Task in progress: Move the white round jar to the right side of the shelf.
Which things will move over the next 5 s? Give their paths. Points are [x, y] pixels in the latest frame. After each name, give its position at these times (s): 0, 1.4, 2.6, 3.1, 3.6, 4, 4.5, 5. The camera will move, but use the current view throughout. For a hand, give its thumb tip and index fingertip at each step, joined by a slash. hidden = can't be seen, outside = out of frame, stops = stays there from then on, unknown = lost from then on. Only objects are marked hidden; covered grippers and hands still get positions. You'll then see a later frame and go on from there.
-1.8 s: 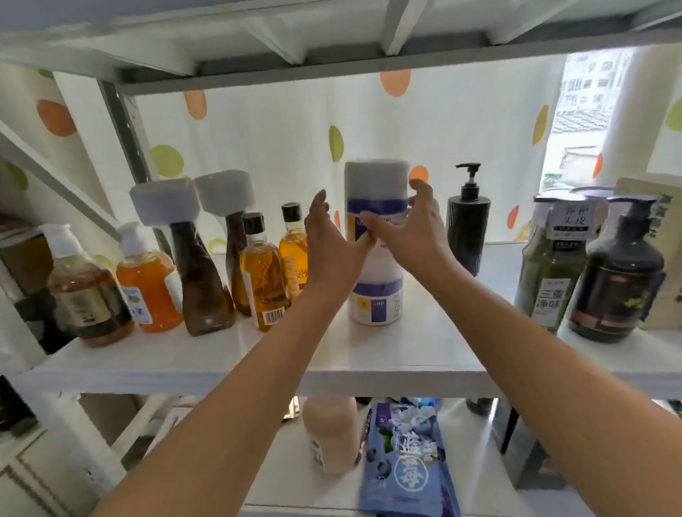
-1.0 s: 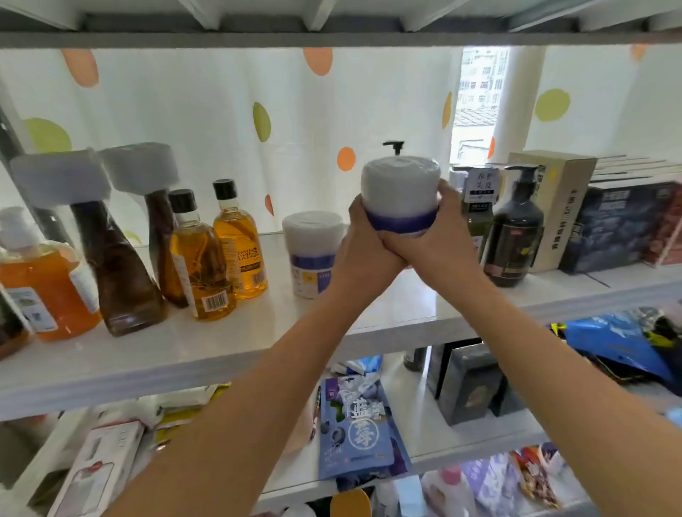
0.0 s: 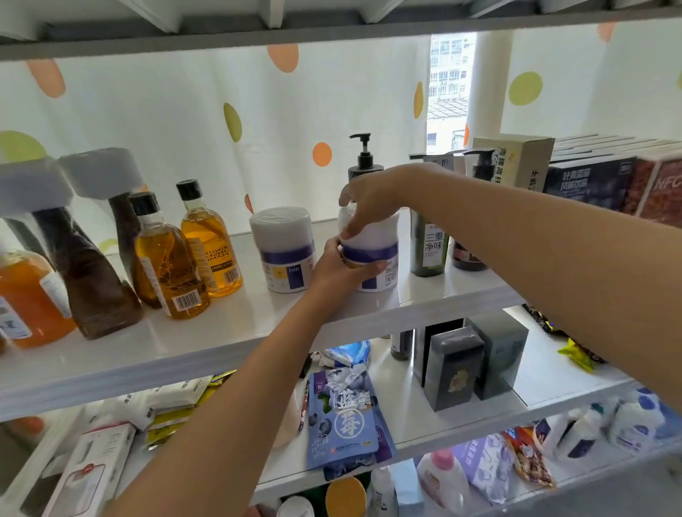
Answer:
white round jar with blue label: [283, 249] [283, 249] [283, 249] [283, 249] [283, 249] [285, 254] [304, 254] [317, 252]
left hand: [380, 261]/[352, 238] [380, 283]/[354, 246] [379, 275]/[355, 245] [376, 274]/[362, 244] [288, 268]/[273, 255] [308, 277]/[266, 245] [322, 279]/[291, 247] [338, 275]/[306, 242]
right hand: [338, 235]/[346, 207] [360, 234]/[351, 213] [331, 228]/[359, 207] [346, 236]/[357, 214] [255, 227]/[266, 189] [263, 245]/[257, 214] [332, 252]/[310, 197] [378, 259]/[355, 220]

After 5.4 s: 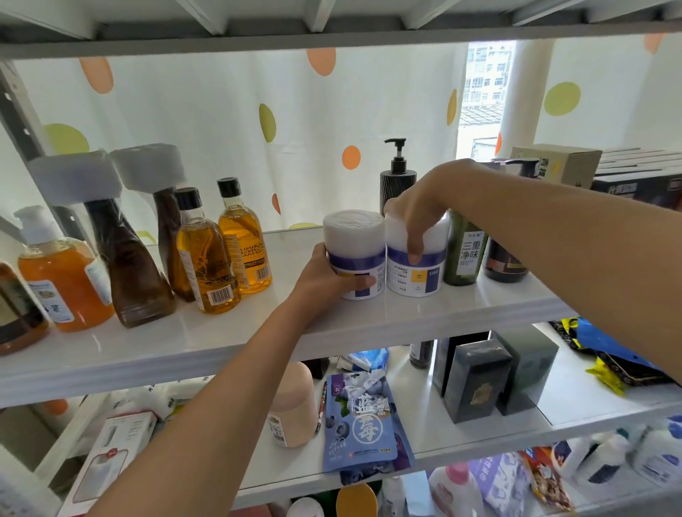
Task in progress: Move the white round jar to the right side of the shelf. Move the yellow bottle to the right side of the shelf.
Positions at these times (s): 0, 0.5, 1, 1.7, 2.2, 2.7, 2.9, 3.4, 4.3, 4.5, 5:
white round jar with blue label: [417, 255] [398, 266] stops
yellow bottle with black cap: [244, 244] [244, 244] [240, 230] [285, 246] [299, 246] [300, 249] [303, 248] [301, 248] [296, 252] stops
yellow bottle with black cap: [207, 259] [207, 259] [207, 259] [207, 259] [207, 259] [207, 259] [207, 259] [207, 259] [238, 262] [234, 260] [258, 253]
left hand: [375, 280]/[343, 244] [366, 282]/[337, 245] [279, 292]/[267, 268] [311, 269]/[265, 239] [317, 279]/[293, 245] [320, 282]/[298, 249] [322, 281]/[298, 249] [318, 284]/[294, 256] [255, 297]/[226, 265] [261, 297]/[234, 266] [279, 288]/[257, 261]
right hand: [416, 263]/[392, 225] [370, 240]/[357, 181] [206, 194]/[243, 198] [246, 194]/[283, 190] [279, 207]/[287, 189] [275, 210]/[294, 191] [282, 208]/[294, 189] [281, 209]/[294, 183] [171, 214]/[194, 193] [192, 216]/[202, 201] [226, 209]/[248, 206]

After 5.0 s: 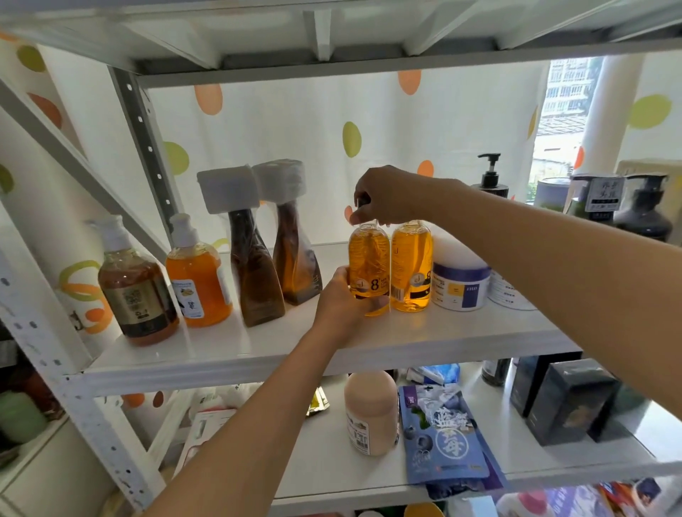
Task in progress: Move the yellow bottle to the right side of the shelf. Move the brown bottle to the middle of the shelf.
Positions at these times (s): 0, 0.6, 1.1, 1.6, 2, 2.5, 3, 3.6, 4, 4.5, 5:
brown spray bottle with foam-wrapped top: [290, 235] [290, 235] [290, 235] [288, 233] [294, 237] [293, 244] [310, 243] [319, 244] [319, 243] [317, 244] [325, 243]
left hand: [388, 296]/[361, 269] [391, 296]/[364, 267] [261, 313]/[246, 289] [255, 312]/[234, 283] [272, 309]/[277, 278] [298, 232]/[278, 215] [316, 236]/[308, 225] [321, 244]/[318, 235] [319, 247]/[317, 234] [327, 240]/[313, 224] [335, 242]/[319, 228]
right hand: [349, 219]/[365, 217] [351, 219]/[367, 215] [279, 296]/[282, 277] [285, 272]/[319, 246] [282, 278]/[315, 265] [324, 318]/[315, 296] [325, 330]/[312, 319] [323, 333]/[309, 326] [322, 331]/[309, 323] [341, 324]/[323, 316] [352, 325]/[333, 317]

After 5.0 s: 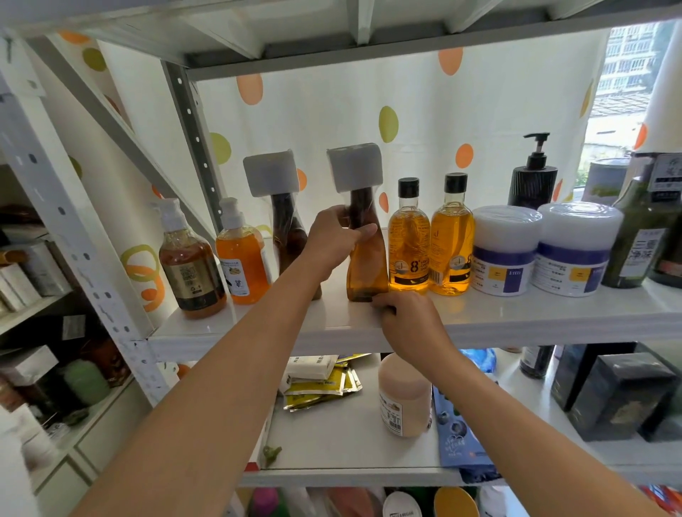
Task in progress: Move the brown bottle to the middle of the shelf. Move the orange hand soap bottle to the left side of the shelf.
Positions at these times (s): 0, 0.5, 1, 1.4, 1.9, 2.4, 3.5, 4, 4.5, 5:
brown spray bottle with foam-wrapped top: [286, 224] [286, 224] [288, 230] [295, 230] [312, 228] [317, 228] [303, 223] stops
orange hand soap pump bottle: [243, 261] [243, 261] [243, 261] [243, 261] [243, 261] [243, 261] [226, 264] [241, 272] [243, 274] [247, 272]
left hand: [374, 224]/[358, 211] [273, 251]/[279, 242] [272, 284]/[267, 264] [307, 281]/[295, 261] [326, 277]/[303, 250] [332, 276]/[309, 249] [208, 289]/[161, 266] [225, 285]/[179, 259] [270, 279]/[253, 253] [289, 281]/[257, 252]
right hand: [390, 305]/[371, 297] [389, 292]/[361, 292] [272, 234]/[298, 210] [279, 238]/[299, 229] [316, 293]/[321, 271] [328, 295]/[335, 271] [220, 233]/[253, 207] [230, 275]/[264, 236] [226, 244]/[258, 228] [235, 249]/[234, 232]

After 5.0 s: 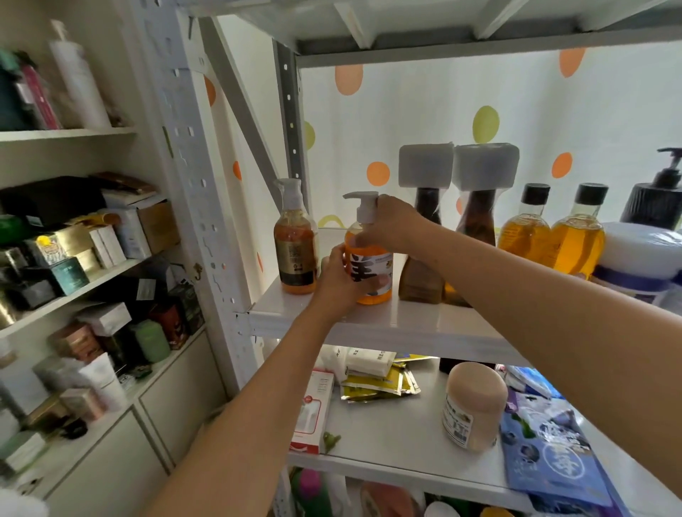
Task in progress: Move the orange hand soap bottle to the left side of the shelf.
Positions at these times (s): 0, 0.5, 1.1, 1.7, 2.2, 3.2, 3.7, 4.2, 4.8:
amber pump bottle with gold label: [296, 248] [296, 248] [294, 248] [304, 255] [306, 250] [315, 253] [324, 252] stops
left hand: [393, 275]/[353, 243] [382, 278]/[359, 244] [299, 258]/[281, 241] [333, 281]/[293, 250] [335, 281]/[296, 250] [324, 285]/[304, 254] [338, 286]/[318, 253] [345, 287]/[323, 256] [375, 279]/[372, 275]
right hand: [348, 237]/[346, 220] [360, 241]/[373, 234] [286, 227]/[309, 200] [267, 220]/[290, 228] [275, 183]/[307, 198] [293, 189]/[321, 181] [301, 190]/[331, 183] [318, 163]/[336, 167] [478, 297]/[473, 306]

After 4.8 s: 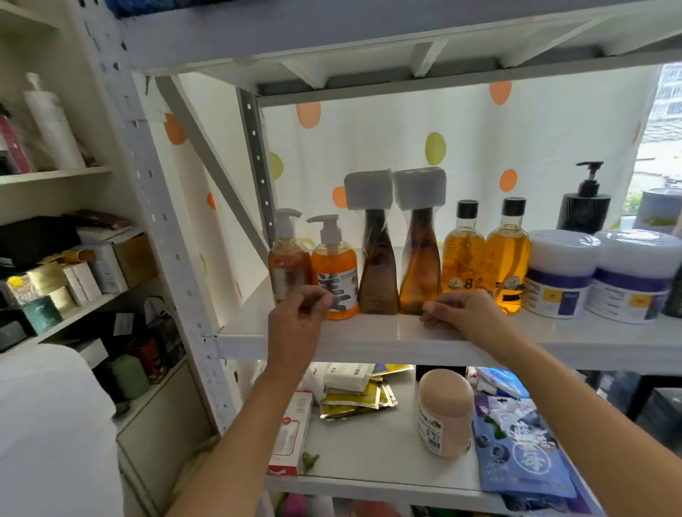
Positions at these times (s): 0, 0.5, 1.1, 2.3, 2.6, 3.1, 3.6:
left hand: [330, 295]/[327, 292] [355, 300]/[361, 298] [295, 269]/[261, 256] [565, 300]/[567, 308] [595, 300]/[595, 301] [672, 309]/[669, 309] outside
right hand: [426, 305]/[422, 314] [453, 291]/[447, 299] [362, 311]/[355, 305] [608, 302]/[593, 303] [634, 309]/[618, 306] outside outside

